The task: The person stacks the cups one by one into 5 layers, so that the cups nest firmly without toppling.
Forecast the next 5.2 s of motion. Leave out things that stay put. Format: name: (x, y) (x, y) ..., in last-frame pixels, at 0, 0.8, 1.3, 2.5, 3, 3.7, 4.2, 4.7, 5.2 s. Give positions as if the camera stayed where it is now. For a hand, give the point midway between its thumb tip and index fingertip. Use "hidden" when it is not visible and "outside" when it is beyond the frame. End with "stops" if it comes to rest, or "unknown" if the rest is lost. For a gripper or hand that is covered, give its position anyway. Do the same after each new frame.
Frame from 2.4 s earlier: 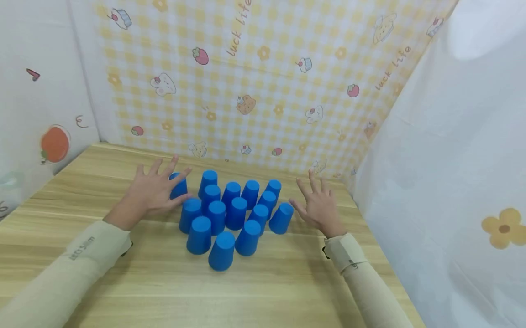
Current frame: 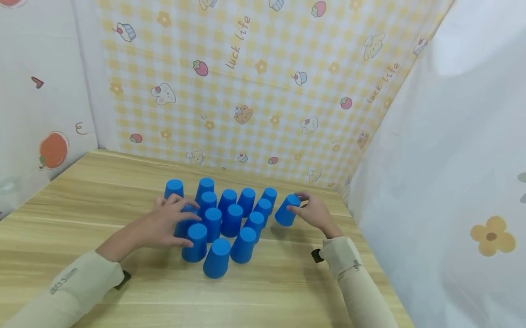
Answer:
blue plastic cup: (288, 210) (284, 178) (271, 174) (263, 185) stops
blue plastic cup: (195, 243) (195, 243) (195, 245) (195, 245) (194, 243) (204, 224) (216, 208) (238, 187) (246, 179)
left hand: (192, 236) (194, 238) (193, 239) (194, 239) (193, 236) (205, 213) (219, 195) (240, 176) (248, 168)
right hand: (288, 201) (285, 170) (272, 168) (263, 181) (263, 181) (276, 188) (277, 194) (276, 196) (273, 195)

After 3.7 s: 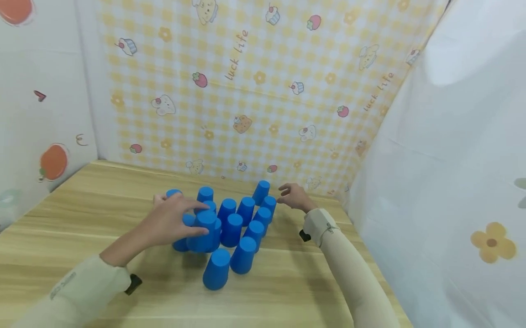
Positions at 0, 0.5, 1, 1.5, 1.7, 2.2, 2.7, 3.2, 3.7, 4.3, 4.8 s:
blue plastic cup: (203, 231) (215, 215) (236, 194) (245, 186) (246, 181) (244, 180) (245, 181) (246, 184) (247, 187) (248, 188) (245, 191)
left hand: (204, 221) (218, 202) (239, 183) (247, 176) (246, 171) (243, 170) (243, 172) (244, 177) (244, 179) (244, 182) (236, 178)

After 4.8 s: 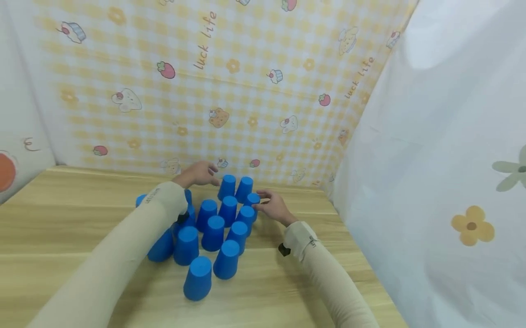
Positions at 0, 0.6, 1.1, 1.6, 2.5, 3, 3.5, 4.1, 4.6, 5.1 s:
blue plastic cup: (252, 200) (251, 201) (249, 201) (252, 196) (222, 170) (211, 177) (207, 182) (208, 188) stops
blue plastic cup: (141, 200) (141, 200) (138, 217) (136, 217) (138, 216) (137, 218) (138, 218) (137, 217) (139, 218) (138, 207)
left hand: (214, 177) (172, 188) (140, 203) (141, 203) (140, 209) (139, 212) (139, 213) (138, 217) (137, 219) (136, 206)
right hand: (250, 199) (249, 201) (247, 202) (250, 191) (221, 161) (209, 169) (205, 175) (206, 181) (208, 181) (202, 187)

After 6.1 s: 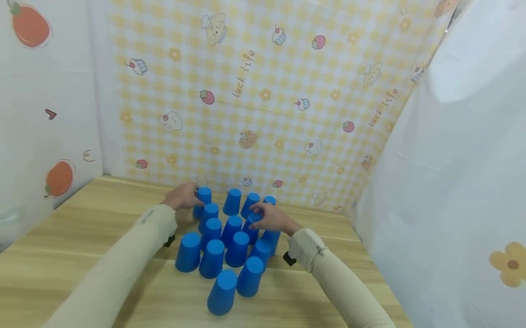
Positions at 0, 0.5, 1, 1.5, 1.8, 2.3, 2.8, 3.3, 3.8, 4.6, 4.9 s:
blue plastic cup: (202, 201) (211, 198) (217, 198) stops
blue plastic cup: (251, 229) (251, 227) (252, 227) (252, 226) (253, 228) (254, 226) (260, 220) (262, 221) (258, 217) (273, 220) (283, 219)
left hand: (198, 199) (205, 200) (210, 199) (204, 187) (206, 198) (201, 219) (193, 243) (190, 250) stops
right hand: (246, 218) (250, 220) (251, 222) (252, 221) (254, 222) (255, 219) (262, 212) (264, 212) (260, 208) (275, 211) (283, 211)

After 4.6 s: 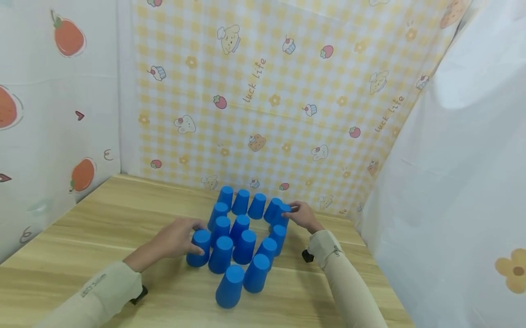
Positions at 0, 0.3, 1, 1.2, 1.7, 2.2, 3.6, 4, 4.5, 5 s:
blue plastic cup: (280, 218) (290, 218) (288, 214) (288, 215) (295, 204) stops
blue plastic cup: (199, 249) (199, 249) (199, 247) (199, 249) (199, 248) (198, 248) (198, 229) (195, 220) (199, 202) (213, 187)
blue plastic cup: (277, 238) (277, 238) (277, 238) (277, 238) (277, 238) (277, 238) (278, 227) (275, 211) (273, 202) (270, 192)
left hand: (201, 245) (202, 245) (202, 243) (201, 245) (201, 245) (201, 245) (196, 223) (193, 213) (198, 197) (211, 183)
right hand: (282, 211) (290, 212) (291, 207) (290, 209) (292, 211) (282, 222) (279, 220) (276, 203) (272, 190) (268, 183)

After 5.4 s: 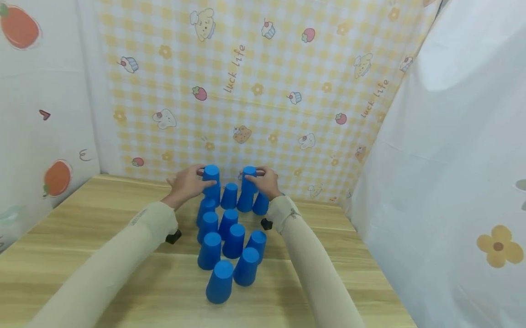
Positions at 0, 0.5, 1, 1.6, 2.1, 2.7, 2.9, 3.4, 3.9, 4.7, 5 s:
blue plastic cup: (211, 179) (221, 177) stops
blue plastic cup: (234, 241) (234, 241) (234, 241) (234, 241) (234, 241) (234, 241) (234, 241) (234, 241) (234, 242) (239, 236) (242, 234)
left hand: (206, 173) (216, 170) (218, 170) (219, 171) (216, 175) (207, 189) (205, 195) (211, 214) (210, 219) (208, 222) (207, 223)
right hand: (247, 172) (243, 172) (244, 172) (245, 177) (247, 178) (249, 196) (246, 202) (234, 220) (231, 231) (241, 230) (247, 225)

